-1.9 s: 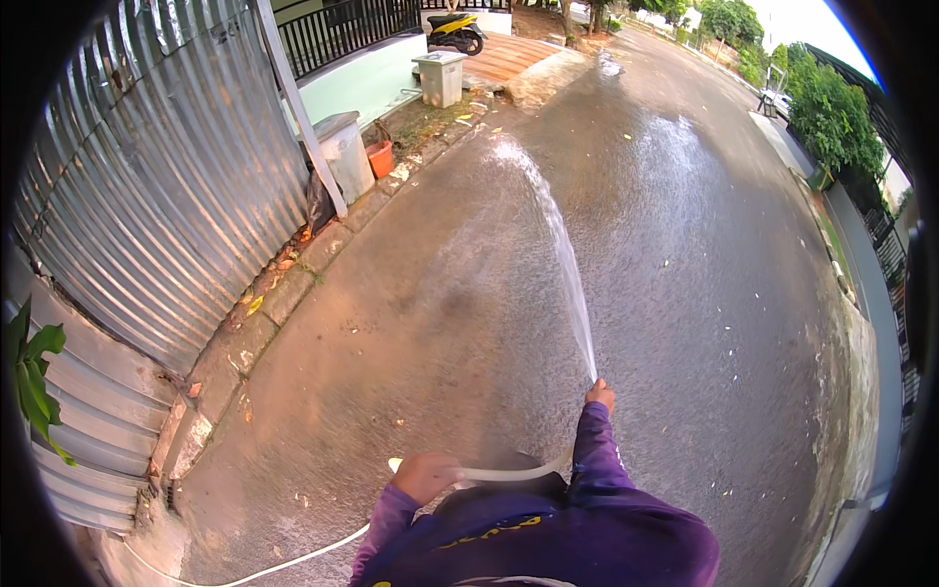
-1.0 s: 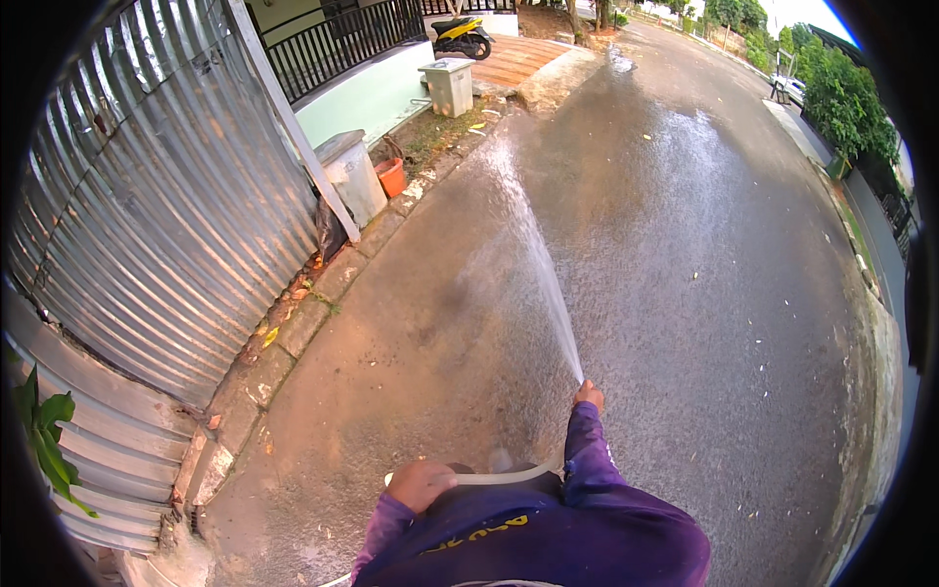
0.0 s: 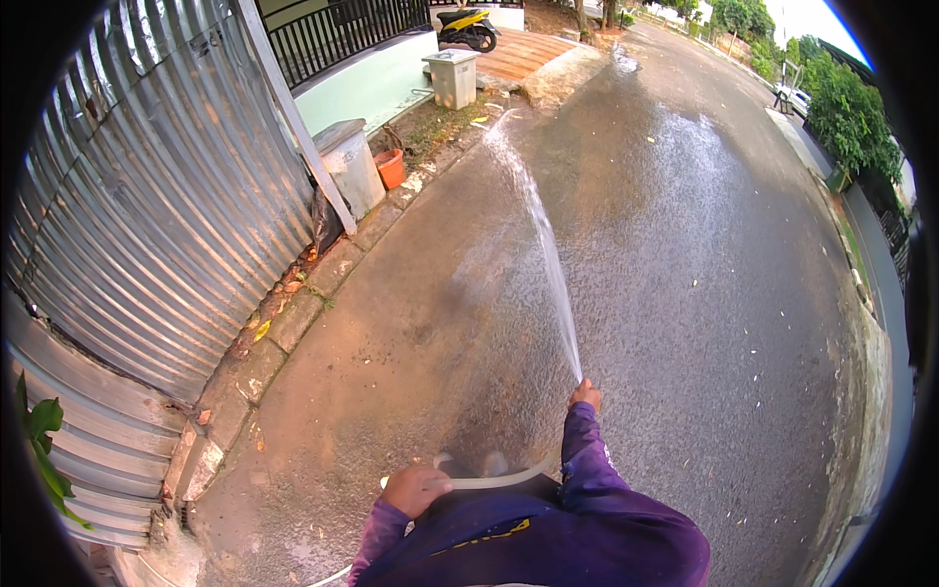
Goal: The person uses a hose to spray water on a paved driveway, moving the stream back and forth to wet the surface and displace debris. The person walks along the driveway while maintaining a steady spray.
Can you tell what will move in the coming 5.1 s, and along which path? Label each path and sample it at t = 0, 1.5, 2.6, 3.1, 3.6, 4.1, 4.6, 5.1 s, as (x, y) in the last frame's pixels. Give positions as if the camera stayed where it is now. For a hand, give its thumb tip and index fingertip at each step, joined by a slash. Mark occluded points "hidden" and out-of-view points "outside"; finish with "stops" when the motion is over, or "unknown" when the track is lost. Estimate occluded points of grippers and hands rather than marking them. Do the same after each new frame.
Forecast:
white garden hose: (502, 481) (508, 470) (507, 471) (508, 470) (509, 471) (509, 465) stops
left hand: (451, 488)/(444, 481) (456, 477)/(450, 469) (459, 479)/(451, 468) (459, 480)/(451, 469) (460, 480)/(454, 470) (461, 477)/(454, 468) stops
right hand: (585, 379)/(581, 388) (597, 369)/(592, 378) (592, 370)/(587, 381) (594, 366)/(587, 375) (590, 370)/(588, 379) (593, 359)/(588, 367) (593, 363)/(586, 372) (595, 357)/(590, 364)

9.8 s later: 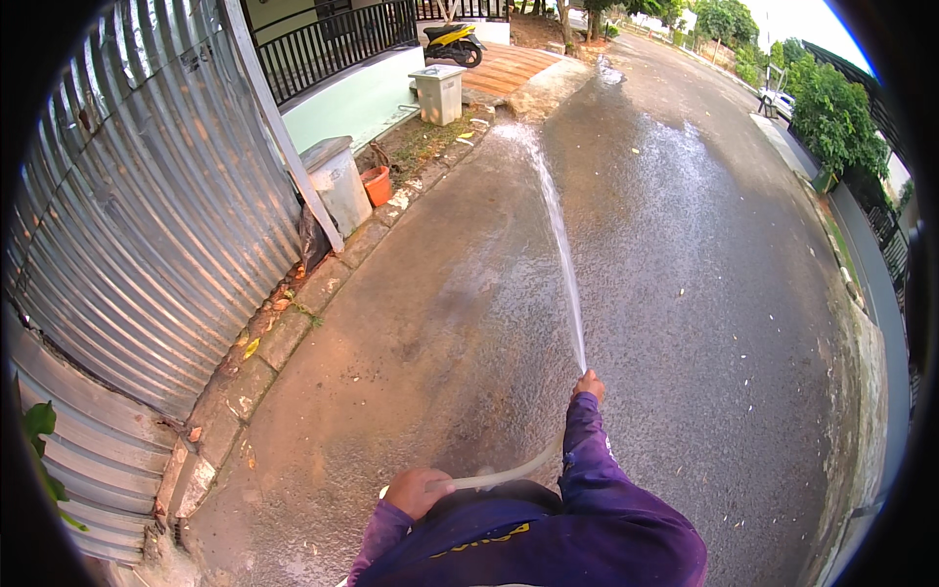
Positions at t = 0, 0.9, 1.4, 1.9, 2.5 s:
white garden hose: (500, 477) (508, 488) stops
right hand: (587, 371)/(581, 378) (587, 408)/(586, 409) (585, 405)/(585, 406) (587, 420)/(585, 423) (594, 394)/(590, 401)

